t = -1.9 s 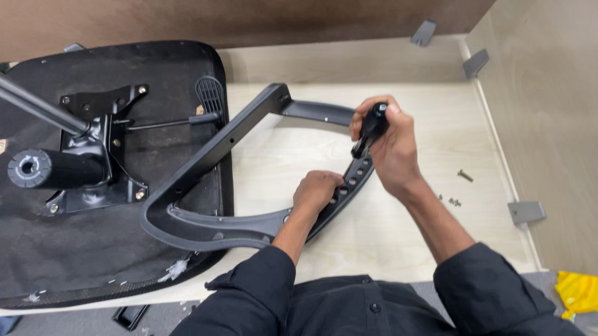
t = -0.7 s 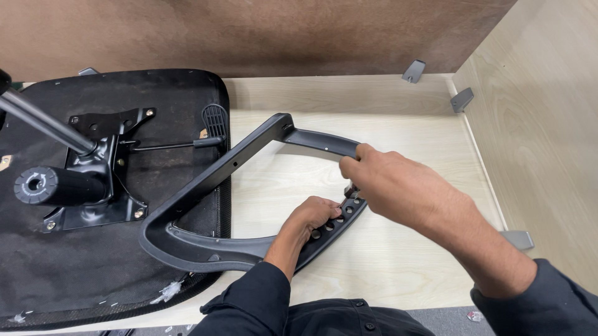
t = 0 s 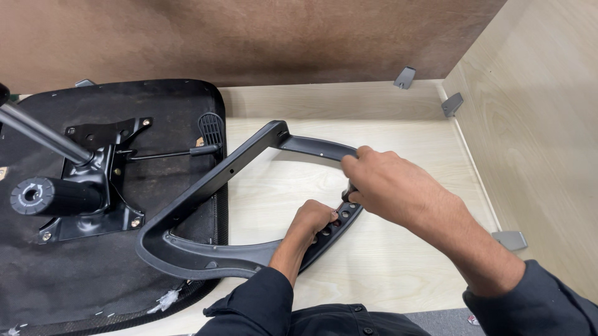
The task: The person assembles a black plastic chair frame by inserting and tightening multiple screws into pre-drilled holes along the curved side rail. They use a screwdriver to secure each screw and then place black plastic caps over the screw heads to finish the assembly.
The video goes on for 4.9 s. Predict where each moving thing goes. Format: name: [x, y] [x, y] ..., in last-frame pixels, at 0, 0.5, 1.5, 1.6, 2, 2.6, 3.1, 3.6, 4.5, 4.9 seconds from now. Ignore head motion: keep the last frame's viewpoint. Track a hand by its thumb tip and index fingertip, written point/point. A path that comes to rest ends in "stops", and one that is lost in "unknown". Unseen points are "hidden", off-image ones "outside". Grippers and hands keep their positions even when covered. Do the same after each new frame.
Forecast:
black-handled screwdriver: [348, 195] [354, 191] [357, 198] [363, 193] [351, 195] [355, 195] [352, 200] [351, 196] [357, 201] [352, 200]
right hand: [353, 192]/[361, 179] [362, 194]/[357, 177] [360, 193]/[379, 181] [367, 203]/[381, 192] [359, 193]/[362, 192] [373, 186]/[361, 186] [368, 204]/[365, 193] [359, 197]/[366, 198] [367, 203]/[376, 198] [356, 205]/[365, 197]

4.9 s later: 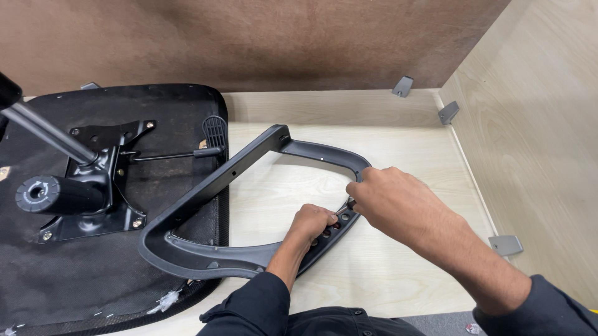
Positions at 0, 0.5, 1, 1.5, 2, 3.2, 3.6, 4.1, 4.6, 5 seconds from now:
black plastic chair armrest frame: [320, 151] [318, 151] [309, 150] [309, 149] [316, 142] [248, 132] stops
black-handled screwdriver: [351, 203] [357, 204] [358, 208] [364, 209] [371, 218] [350, 206] [345, 205] [339, 205] [327, 198] [334, 197]
left hand: [334, 219]/[337, 220] [340, 222]/[337, 221] [332, 219]/[328, 216] [336, 225]/[325, 216] [338, 230]/[323, 217] [325, 187]/[313, 184] [316, 185]/[310, 178] stops
right hand: [355, 209]/[363, 201] [359, 209]/[369, 204] [361, 219]/[369, 211] [369, 222]/[376, 213] [379, 232]/[383, 221] [356, 219]/[363, 211] [348, 218]/[354, 208] [344, 223]/[347, 207] [330, 213]/[336, 203] [336, 215]/[346, 191]

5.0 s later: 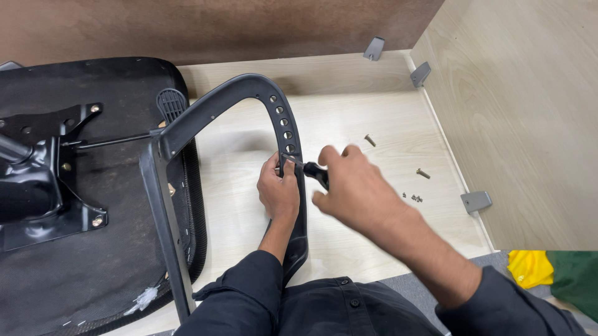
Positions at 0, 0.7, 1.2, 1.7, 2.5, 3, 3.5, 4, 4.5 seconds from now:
black-handled screwdriver: [315, 172] [303, 169] [304, 164] [312, 167] [307, 174] [306, 167] [318, 167] [306, 167] [314, 165]
right hand: [319, 191]/[326, 165] [303, 173]/[316, 175] [323, 190]/[322, 179] [321, 180]/[322, 171] [312, 185]/[316, 186] [324, 187]/[322, 177] [332, 183]/[332, 167] [324, 186]/[325, 177] [329, 174]/[331, 157]

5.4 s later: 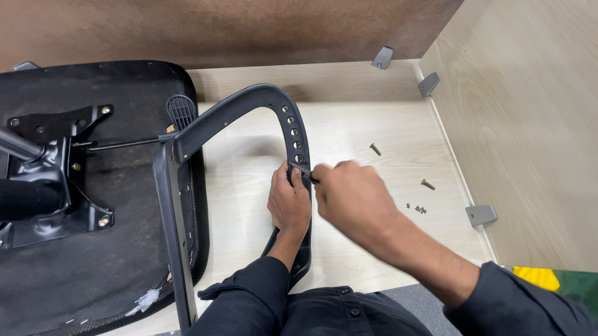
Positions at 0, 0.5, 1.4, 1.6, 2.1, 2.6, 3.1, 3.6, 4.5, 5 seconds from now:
left hand: [295, 168]/[292, 164] [297, 169]/[290, 161] [298, 167]/[290, 157] [308, 167]/[291, 168] [319, 161]/[291, 170] [316, 167]/[297, 171] [316, 163]/[298, 169] [316, 164]/[297, 172] [312, 161]/[295, 170] [317, 164]/[297, 172]
right hand: [319, 183]/[322, 184] [338, 192]/[337, 186] [332, 193]/[328, 172] [340, 179]/[330, 171] [333, 203]/[323, 180] [329, 199]/[323, 177] [330, 200]/[320, 178] [322, 197]/[323, 184] [333, 187]/[322, 172] [326, 189]/[328, 183]

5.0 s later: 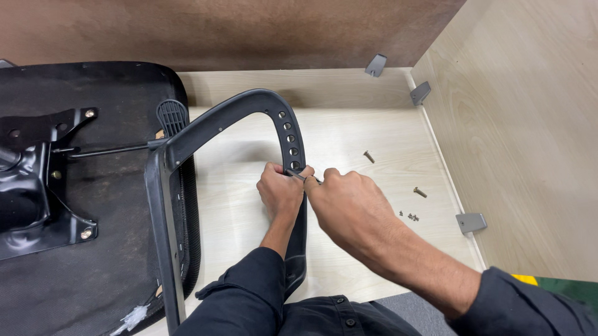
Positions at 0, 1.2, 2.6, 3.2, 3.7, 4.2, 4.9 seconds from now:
right hand: [324, 195]/[325, 189] [323, 192]/[324, 185] [326, 197]/[325, 187] [325, 197]/[323, 184] [323, 204]/[323, 193] [327, 193]/[324, 188] [314, 189]/[308, 176]

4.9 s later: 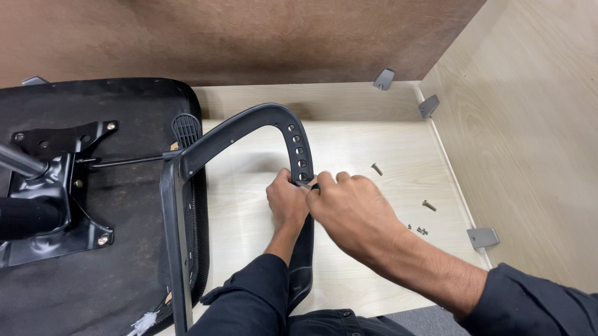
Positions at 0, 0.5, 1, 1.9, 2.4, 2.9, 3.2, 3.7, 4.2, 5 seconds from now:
black plastic chair armrest frame: [227, 131] [227, 132] [224, 131] [249, 138] [263, 167] stops
black-handled screwdriver: [314, 188] [312, 187] [328, 196] [361, 210] [358, 214] [408, 240] [437, 265] [436, 268] [430, 265] [417, 259]
small dark screw: [409, 227] [409, 227] [409, 227] [409, 227] [409, 227] [409, 227] [409, 227] [418, 223] [409, 223] [388, 219]
left hand: [316, 177]/[302, 188] [316, 179]/[299, 189] [314, 180]/[300, 188] [338, 209]/[313, 197] [333, 244]/[303, 239] [359, 204]/[349, 201] [397, 220]/[388, 214] [402, 237]/[393, 232] [395, 223]/[388, 230] [393, 216]/[391, 217]
right hand: [323, 201]/[318, 187] [332, 197]/[333, 196] [335, 202]/[332, 191] [368, 222]/[368, 218] [364, 227]/[368, 220] [412, 261]/[418, 246] [441, 286]/[447, 272] [440, 288]/[446, 276] [435, 286]/[441, 272] [423, 280]/[426, 268]

